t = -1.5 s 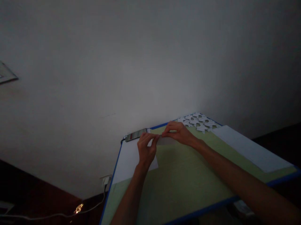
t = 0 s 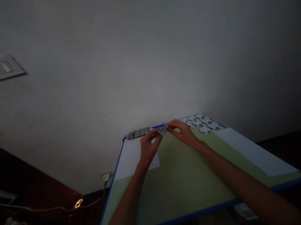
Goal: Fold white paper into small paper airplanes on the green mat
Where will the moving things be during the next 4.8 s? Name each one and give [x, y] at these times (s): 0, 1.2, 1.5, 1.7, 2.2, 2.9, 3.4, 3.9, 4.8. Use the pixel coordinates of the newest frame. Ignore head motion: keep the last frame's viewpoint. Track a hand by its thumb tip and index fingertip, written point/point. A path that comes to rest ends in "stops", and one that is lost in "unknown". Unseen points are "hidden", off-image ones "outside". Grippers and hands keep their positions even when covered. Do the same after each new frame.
small white paper sheet: [163, 130] [162, 132] [162, 133] [163, 135] [163, 135] [161, 134] [162, 135] [160, 137] [161, 133]
left hand: [162, 135]/[161, 130] [162, 135]/[162, 133] [162, 135]/[162, 133] stops
right hand: [167, 129]/[164, 126] [166, 131]/[161, 128] [167, 130]/[162, 129] [167, 131]/[164, 131] [167, 131]/[163, 131] [167, 131]/[162, 130] [165, 135]/[162, 135] [164, 136]/[161, 136] [168, 125]/[169, 125]

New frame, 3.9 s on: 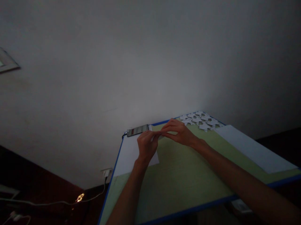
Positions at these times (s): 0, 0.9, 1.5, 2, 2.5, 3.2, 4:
small white paper sheet: [159, 134] [160, 130] stops
left hand: [160, 133]/[161, 134] [162, 132]/[160, 132] [162, 132]/[158, 129] [161, 131]/[159, 128] [163, 131]/[161, 131] [159, 132]/[155, 139] [159, 131]/[153, 136]
right hand: [163, 133]/[160, 133] [167, 122]/[168, 122] [165, 130]/[166, 128] [164, 130]/[164, 128] [163, 132]/[166, 133] [166, 131]/[165, 130] [168, 126]/[169, 126]

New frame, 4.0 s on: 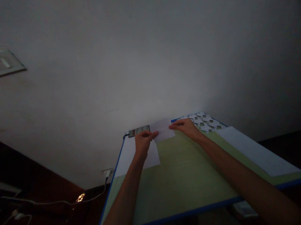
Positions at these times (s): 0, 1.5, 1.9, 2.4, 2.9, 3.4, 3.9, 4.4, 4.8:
left hand: [159, 132]/[153, 136] [160, 132]/[158, 134] [157, 130]/[156, 133] [156, 131]/[156, 131] [159, 133]/[160, 133] [152, 129]/[151, 128] [158, 136]/[153, 129] [159, 132]/[157, 130] [159, 132]/[158, 130]
right hand: [169, 127]/[170, 126] [165, 132]/[164, 130] [165, 130]/[166, 128] [168, 128]/[170, 114] [164, 131]/[163, 130] [164, 132]/[163, 134] [162, 139]/[161, 121] [163, 130]/[165, 130] [164, 131]/[166, 131]

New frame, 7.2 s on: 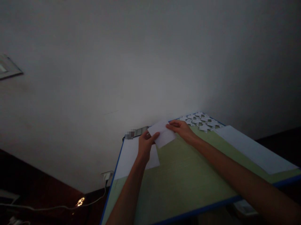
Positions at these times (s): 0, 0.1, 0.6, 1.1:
left hand: [159, 132]/[155, 131] [159, 132]/[156, 133] [160, 133]/[159, 134] [164, 135]/[163, 133]
right hand: [166, 125]/[167, 126] [166, 124]/[168, 125] [165, 135]/[164, 120] [165, 135]/[164, 120]

